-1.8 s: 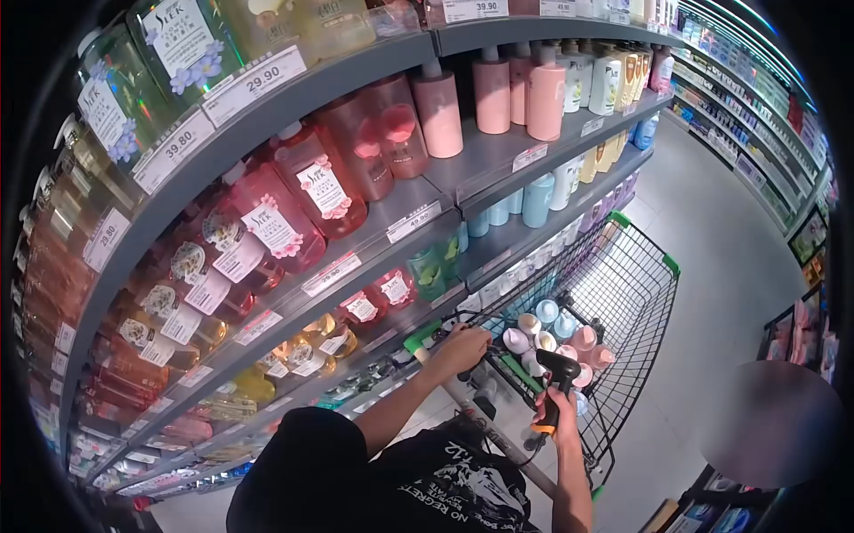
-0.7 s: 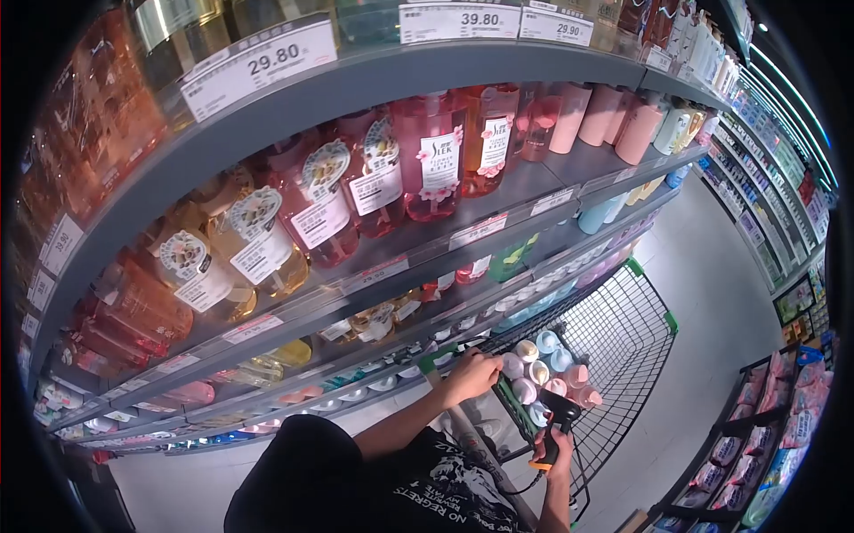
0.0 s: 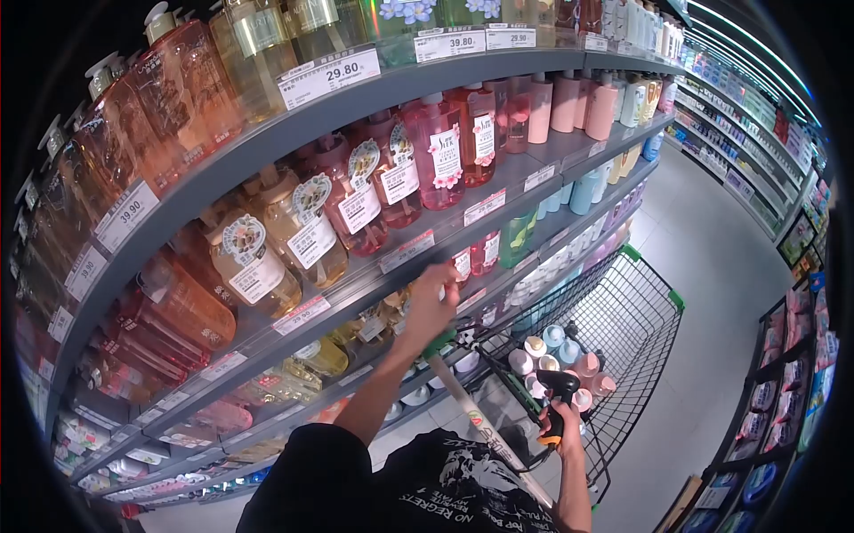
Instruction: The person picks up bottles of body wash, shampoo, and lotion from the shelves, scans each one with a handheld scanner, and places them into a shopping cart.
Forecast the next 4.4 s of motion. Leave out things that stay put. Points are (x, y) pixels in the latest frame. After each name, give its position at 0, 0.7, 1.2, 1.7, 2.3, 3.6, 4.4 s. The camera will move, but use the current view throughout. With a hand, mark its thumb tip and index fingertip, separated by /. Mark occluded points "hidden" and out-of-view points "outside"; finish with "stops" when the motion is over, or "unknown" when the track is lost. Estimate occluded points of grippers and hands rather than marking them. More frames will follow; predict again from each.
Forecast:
black and orange handheld scanner: (558, 396) (557, 403) (560, 403) (562, 405) (583, 419) (613, 444) (607, 437)
clear pink pump bottle: (352, 204) (360, 211) (356, 217) (366, 259) (512, 357) (595, 416) (592, 411)
left hand: (455, 288)/(456, 275) (364, 135)/(349, 154) (337, 167)/(320, 172) (270, 250)/(256, 264) (517, 343)/(501, 328) (603, 422)/(616, 417) (588, 416)/(603, 411)
right hand: (556, 403)/(551, 398) (555, 407)/(552, 407) (555, 411)/(552, 408) (557, 411)/(551, 410) (581, 438)/(563, 411) (609, 450)/(601, 441) (602, 442)/(595, 433)

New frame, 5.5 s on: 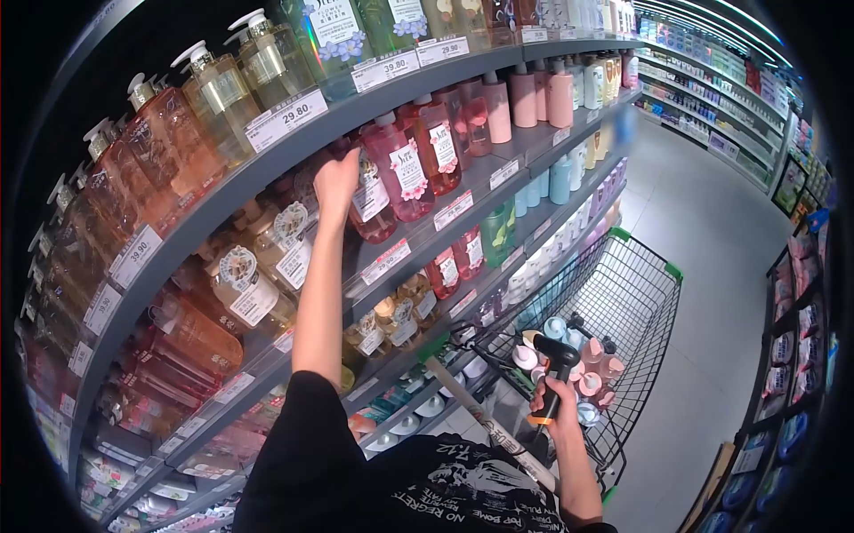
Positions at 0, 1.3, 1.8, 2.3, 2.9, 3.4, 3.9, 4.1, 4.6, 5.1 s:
black and orange handheld scanner: (555, 366) (586, 386) (620, 421) (625, 416) (615, 412) (617, 416) (611, 402) (592, 380) (562, 397) (546, 435)
wire shopping cart with green corners: (580, 340) (580, 340) (580, 340) (580, 340) (580, 340) (580, 340) (596, 339) (587, 338) (576, 359) (574, 388)
clear pink pump bottle: (367, 197) (497, 326) (635, 315) (633, 357) (622, 371) (623, 381) stops
left hand: (355, 149)/(337, 148) (444, 287)/(452, 301) (653, 277)/(643, 291) (647, 344)/(644, 352) (635, 367)/(632, 367) (582, 355)/(586, 348) (517, 378)/(509, 367) (519, 387)/(508, 372) (508, 417)/(506, 402) (497, 446)/(494, 434)
right hand: (550, 379)/(547, 374) (584, 407)/(568, 380) (614, 428)/(608, 409) (620, 422)/(610, 424) (611, 417)/(600, 411) (612, 421)/(607, 410) (607, 411)/(604, 399) (588, 393)/(582, 383) (557, 415)/(556, 398) (534, 455)/(537, 437)

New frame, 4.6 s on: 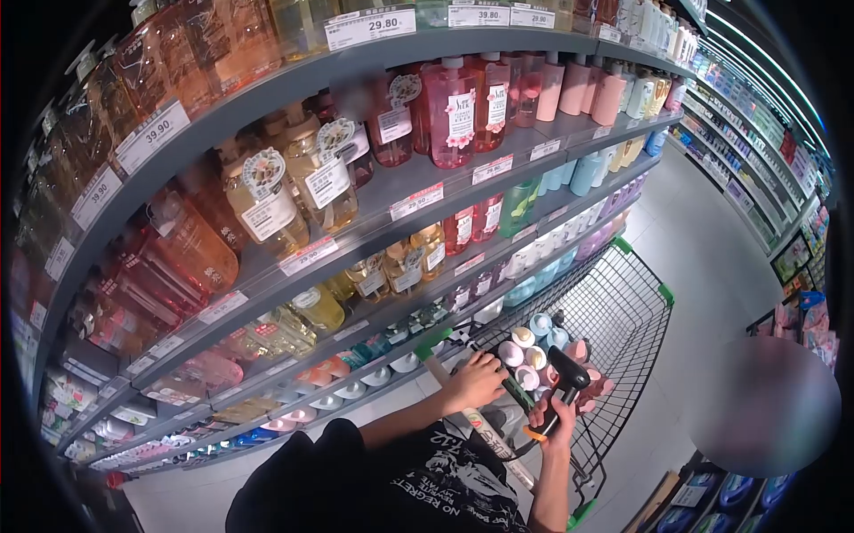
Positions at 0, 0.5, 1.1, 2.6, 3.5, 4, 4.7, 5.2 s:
black and orange handheld scanner: (563, 382) (542, 417) (522, 453) (480, 406) (486, 404) (478, 404) (448, 402) (518, 423)
wire shopping cart with green corners: (571, 349) (564, 371) (557, 390) (528, 360) stops
clear yellow pump bottle: (367, 277) (367, 277) (367, 277) (371, 279) (355, 326) (350, 337) (376, 360) (482, 326)
left hand: (501, 392)/(501, 376) (485, 420)/(485, 407) (465, 448)/(466, 436) (366, 253)/(359, 247) (323, 299)/(327, 305) (305, 313)/(306, 325) (345, 343)/(339, 354) (477, 250)/(478, 265)
right hand: (556, 399)/(556, 382) (527, 435)/(531, 417) (497, 474)/(511, 460) (460, 424)/(471, 414) (461, 424)/(474, 410) (455, 427)/(467, 410) (436, 424)/(431, 399) (504, 435)/(506, 414)

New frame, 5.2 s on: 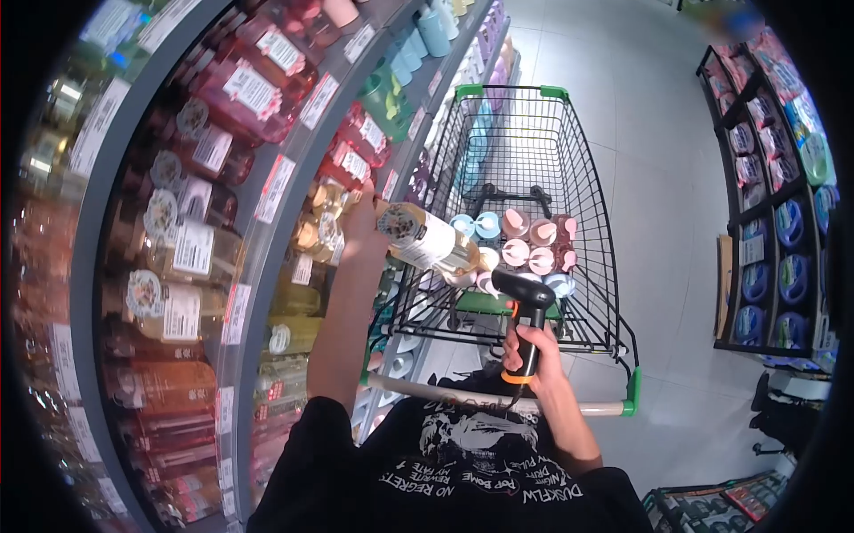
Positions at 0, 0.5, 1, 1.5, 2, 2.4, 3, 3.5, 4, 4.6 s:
black and orange handheld scanner: (528, 306) (544, 310) (540, 306) (538, 309) (542, 303) (541, 304) (540, 316) (540, 322) (527, 338) (546, 320)
clear yellow pump bottle: (424, 240) (472, 181) (496, 184) (542, 200) (556, 208) stops
clear yellow pump bottle: (320, 240) (320, 240) (320, 240) (320, 240) (320, 240) (320, 240) (328, 239) (319, 282) (370, 341) (435, 257)
left hand: (362, 179)/(374, 190) (457, 130)/(448, 139) (487, 146)/(482, 154) (556, 183)/(549, 178) (561, 204)/(555, 189) (452, 220)/(449, 208) (305, 214)/(289, 215) (303, 285)/(298, 286) (311, 370)/(292, 362) (404, 219)/(400, 216)
right hand: (522, 329)/(511, 306) (533, 326)/(526, 311) (535, 321)/(523, 311) (530, 325)/(525, 319) (537, 318)/(525, 314) (538, 322)/(528, 308) (537, 325)/(531, 313) (533, 337)/(532, 341) (522, 375)/(505, 340) (540, 342)/(527, 318)

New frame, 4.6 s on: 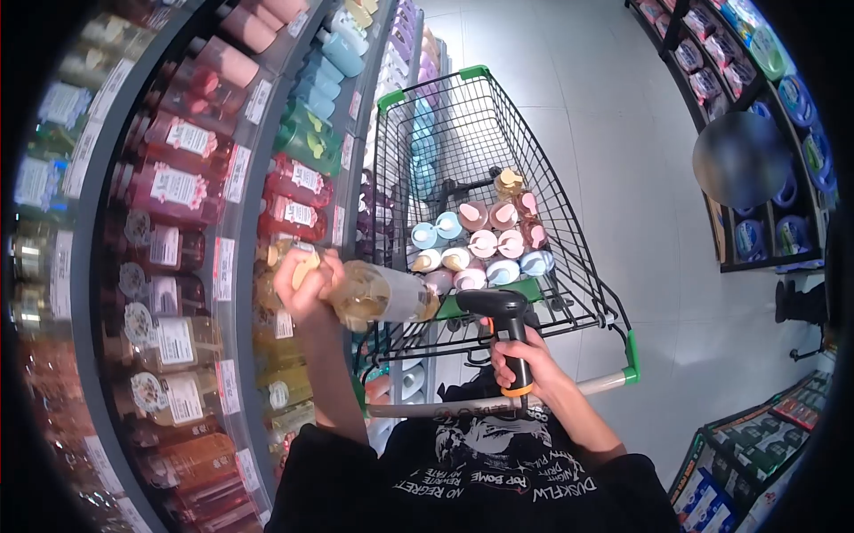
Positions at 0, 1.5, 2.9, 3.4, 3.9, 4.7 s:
black and orange handheld scanner: (504, 322) (518, 306) (496, 326) (489, 356) (475, 388) (474, 411)
wire shopping cart with green corners: (470, 224) (470, 224) (462, 233) (458, 241) (456, 260) (461, 266)
clear yellow pump bottle: (374, 293) (489, 210) stops
left hand: (323, 274)/(318, 272) (383, 268)/(379, 266) (368, 354)/(364, 346) (364, 376)/(359, 370) (359, 397)/(356, 392) (124, 392)/(143, 389)
right hand: (500, 348)/(485, 324) (517, 323)/(511, 314) (495, 339)/(496, 337) (489, 370)/(493, 366) (475, 401)/(480, 397) (467, 425)/(472, 415)

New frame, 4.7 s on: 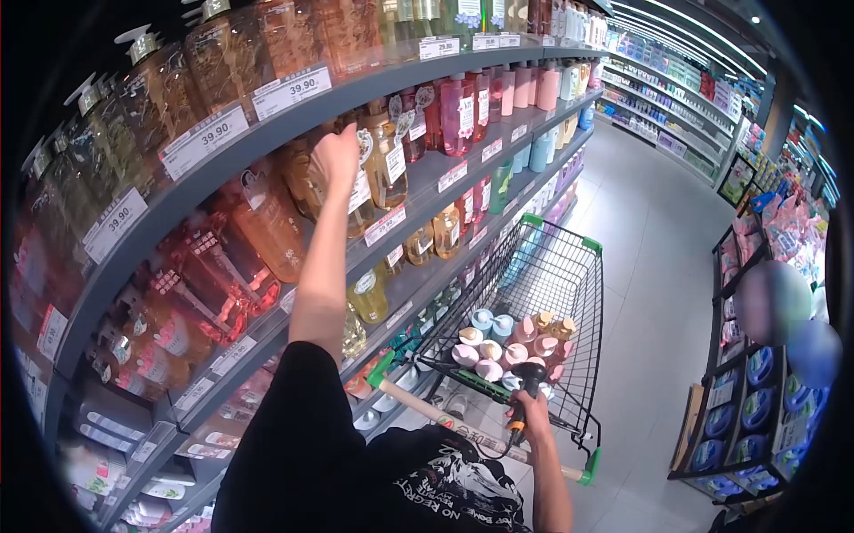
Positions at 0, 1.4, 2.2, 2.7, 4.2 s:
black and orange handheld scanner: (527, 385) (551, 365) (554, 356) (545, 360) (530, 350)
large yellow pump bottle: (350, 191) (467, 298) (536, 286) (541, 270) (532, 299)
left hand: (355, 122)/(348, 144) (468, 262)/(458, 243) (522, 271)/(524, 255) (543, 262)/(535, 252) (418, 177)/(409, 158)
right hand: (517, 393)/(518, 392) (551, 377)/(542, 370) (556, 365)/(539, 354) (543, 363)/(533, 360) (527, 356)/(521, 354)

